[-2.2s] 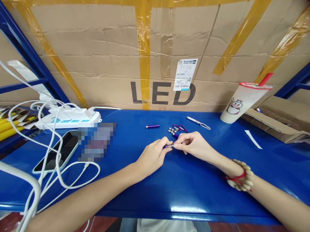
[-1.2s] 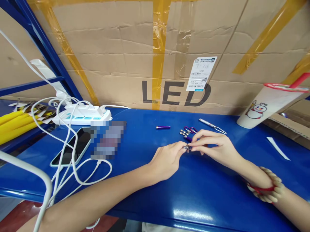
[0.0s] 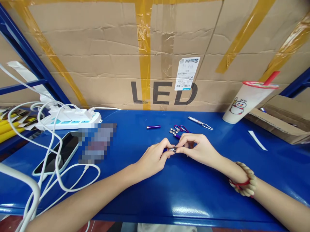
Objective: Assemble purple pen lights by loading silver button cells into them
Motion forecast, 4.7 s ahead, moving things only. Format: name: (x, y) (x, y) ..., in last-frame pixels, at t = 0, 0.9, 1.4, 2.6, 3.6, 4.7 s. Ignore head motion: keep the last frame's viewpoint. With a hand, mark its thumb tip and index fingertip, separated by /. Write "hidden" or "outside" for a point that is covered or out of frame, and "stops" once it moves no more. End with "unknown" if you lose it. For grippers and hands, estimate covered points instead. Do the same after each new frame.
blue-purple pen light section with silver button cells: (171, 150) (172, 145) (173, 143) (172, 144) (175, 147) (171, 148)
left hand: (172, 151)/(169, 152) (172, 145)/(173, 148) (171, 143)/(171, 150) (169, 144)/(172, 147) (173, 146)/(176, 149) (174, 150)/(174, 148)
right hand: (174, 149)/(178, 150) (177, 141)/(178, 142) (180, 145)/(175, 141) (186, 142)/(176, 143) (189, 143)/(176, 143) (176, 150)/(177, 148)

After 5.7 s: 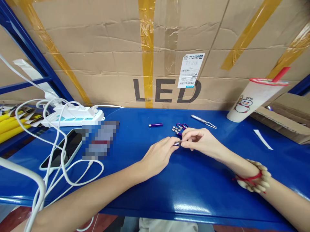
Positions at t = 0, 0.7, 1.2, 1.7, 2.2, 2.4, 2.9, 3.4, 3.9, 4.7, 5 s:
blue-purple pen light section with silver button cells: (177, 144) (176, 146) (176, 141) (178, 146) (176, 148) (176, 148) (174, 148) (174, 146) (173, 143) (177, 149) (177, 151)
left hand: (177, 146)/(180, 145) (175, 147)/(179, 145) (175, 141)/(178, 143) (176, 145)/(179, 149) (179, 148)/(181, 149) (180, 149)/(181, 150) (177, 149)/(173, 149) (176, 146)/(176, 146) (174, 145)/(175, 147) (177, 149)/(179, 150) (177, 151)/(178, 151)
right hand: (180, 147)/(181, 145) (177, 149)/(179, 146) (182, 142)/(179, 138) (187, 144)/(181, 144) (188, 144)/(181, 145) (186, 146)/(182, 145) (180, 147)/(181, 147) (178, 143)/(181, 144) (183, 145)/(178, 141) (183, 152)/(182, 147) (183, 156)/(181, 149)

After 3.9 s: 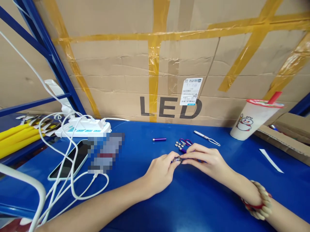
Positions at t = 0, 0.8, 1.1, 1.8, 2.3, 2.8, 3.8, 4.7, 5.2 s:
blue-purple pen light section with silver button cells: (177, 159) (180, 165) (181, 168) (188, 165) (190, 165) (192, 171) (190, 170) (190, 176) (189, 174)
left hand: (178, 161)/(179, 163) (181, 166)/(183, 167) (181, 168)/(182, 169) (185, 167)/(187, 168) (188, 167)/(193, 167) (193, 175)/(199, 171) (189, 171)/(191, 174) (189, 178)/(189, 179) (189, 175)/(191, 176)
right hand: (186, 162)/(181, 157) (186, 170)/(185, 164) (187, 174)/(185, 166) (191, 171)/(191, 165) (190, 168)/(194, 170) (196, 178)/(197, 175) (199, 175)/(193, 170) (197, 176)/(196, 177) (194, 178)/(194, 176)

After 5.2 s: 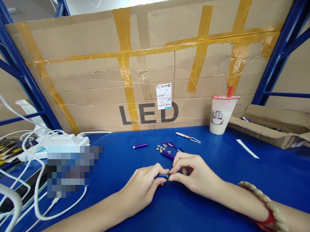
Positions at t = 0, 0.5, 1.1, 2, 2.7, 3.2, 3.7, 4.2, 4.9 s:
blue-purple pen light section with silver button cells: (163, 176) (163, 174) (159, 166) (163, 176) (165, 175) (165, 179) (164, 176) (164, 175) (162, 173)
left hand: (162, 177)/(166, 178) (163, 176)/(166, 176) (160, 167)/(163, 164) (165, 180)/(172, 176) (163, 175)/(169, 178) (165, 180)/(165, 183) (164, 178)/(169, 177) (164, 177)/(167, 176) (163, 175)/(166, 173)
right hand: (168, 178)/(170, 177) (168, 175)/(170, 173) (170, 167)/(170, 162) (166, 178)/(173, 182) (174, 174)/(170, 173) (168, 181)/(171, 179) (167, 182)/(171, 178) (167, 178)/(171, 177) (167, 178)/(170, 173)

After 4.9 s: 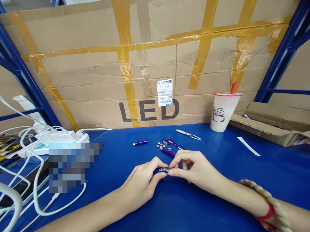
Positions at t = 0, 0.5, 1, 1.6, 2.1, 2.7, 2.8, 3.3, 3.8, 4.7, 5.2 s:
left hand: (163, 172)/(166, 170) (165, 178)/(167, 178) (166, 175)/(170, 171) (163, 168)/(168, 169) (164, 174)/(167, 172) (164, 173)/(168, 169) (165, 172)/(170, 169) (165, 167)/(168, 162) (166, 168)/(169, 165) (165, 176)/(165, 178) (165, 170)/(170, 169)
right hand: (168, 175)/(170, 170) (167, 182)/(172, 176) (166, 174)/(174, 176) (168, 169)/(169, 166) (169, 170)/(171, 170) (166, 169)/(173, 173) (166, 170)/(174, 173) (169, 168)/(171, 165) (171, 169)/(171, 163) (168, 173)/(174, 177) (166, 170)/(174, 174)

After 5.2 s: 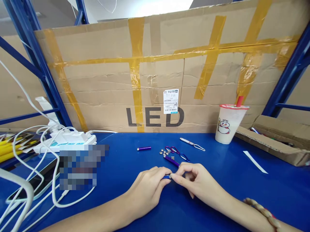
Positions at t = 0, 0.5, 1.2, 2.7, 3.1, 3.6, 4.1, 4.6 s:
blue-purple pen light section with silver button cells: (168, 177) (170, 173) (168, 177) (150, 154) (153, 152) (154, 155) (154, 160) (155, 167)
left hand: (168, 178)/(172, 178) (167, 175)/(173, 175) (169, 179)/(173, 180) (148, 157)/(153, 155) (146, 156)/(151, 154) (147, 157)/(153, 156) (152, 162)/(157, 159) (157, 166)/(160, 166)
right hand: (169, 178)/(177, 184) (174, 176)/(172, 169) (176, 177)/(172, 175) (148, 157)/(154, 152) (159, 156)/(160, 151) (160, 158)/(161, 155) (155, 162)/(161, 162) (164, 160)/(166, 162)

